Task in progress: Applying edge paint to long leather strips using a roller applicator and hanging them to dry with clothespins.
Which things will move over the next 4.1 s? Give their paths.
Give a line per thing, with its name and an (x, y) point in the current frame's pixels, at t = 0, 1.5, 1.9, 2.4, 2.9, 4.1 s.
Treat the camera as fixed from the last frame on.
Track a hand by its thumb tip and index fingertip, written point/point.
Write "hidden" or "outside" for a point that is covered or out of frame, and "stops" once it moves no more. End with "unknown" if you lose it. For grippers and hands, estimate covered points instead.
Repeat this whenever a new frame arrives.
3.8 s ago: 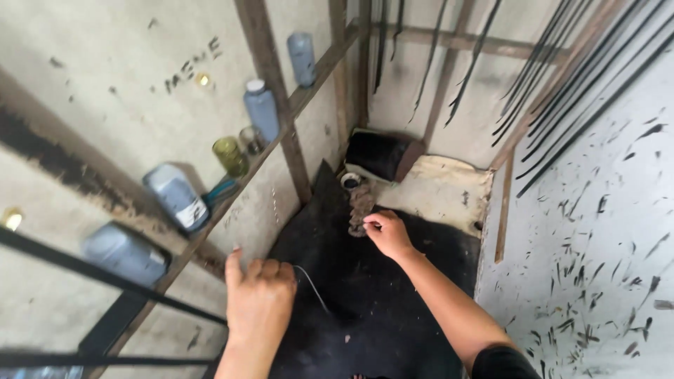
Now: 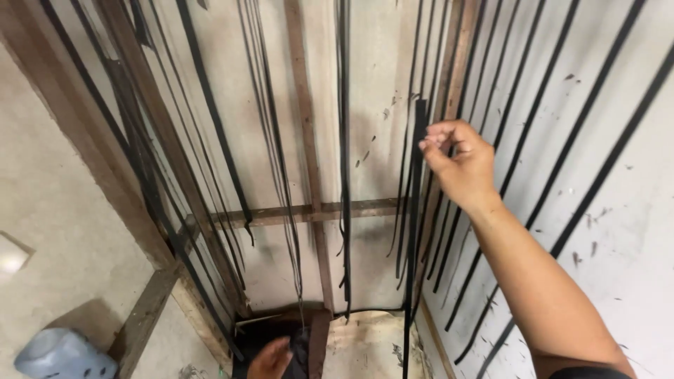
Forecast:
long black leather strip: (412, 240) (224, 195) (177, 188) (109, 176) (97, 173) (102, 172)
right hand: (423, 142)/(429, 133) (193, 112)/(191, 100) (124, 94)/(122, 82) (31, 65)/(19, 51) (10, 59)/outside (6, 54)/outside

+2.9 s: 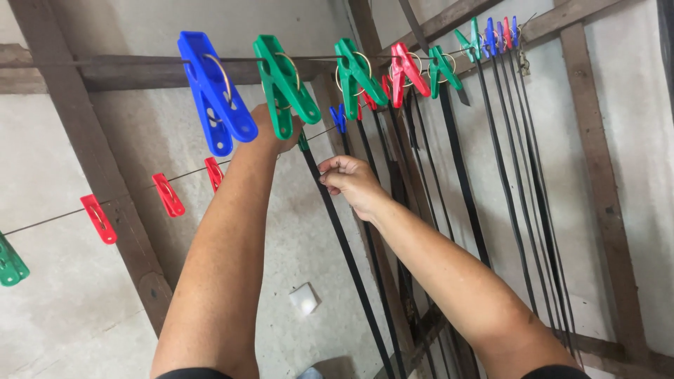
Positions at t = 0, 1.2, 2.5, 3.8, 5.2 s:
long black leather strip: (352, 263) (355, 263) (352, 264) (357, 291) (362, 339)
green plastic clothespin: (302, 139) (304, 140) (317, 136) (291, 136) hidden
left hand: (301, 117)/(289, 116) (303, 117)/(290, 120) (322, 108)/(294, 110) (292, 265)/(275, 238) unknown
right hand: (322, 181)/(319, 169) (320, 178)/(318, 167) (354, 303)/(351, 290) (364, 367)/(372, 336) outside

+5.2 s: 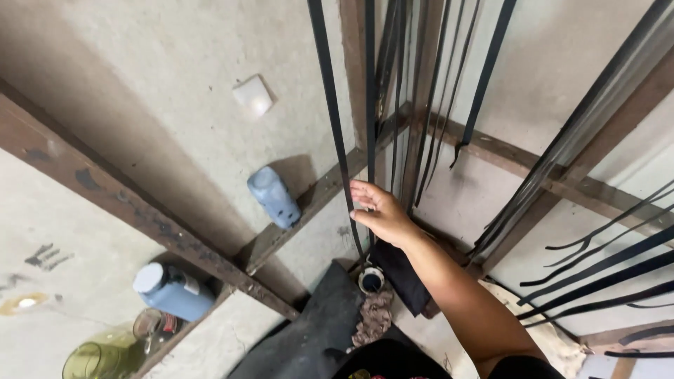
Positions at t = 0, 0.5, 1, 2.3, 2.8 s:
long black leather strip: (337, 132) (345, 157) (356, 172) (363, 176) (359, 184)
right hand: (352, 217)/(354, 183) (360, 230)/(349, 200) (363, 242)/(352, 218) (370, 252)/(365, 229) (380, 255)/(376, 238)

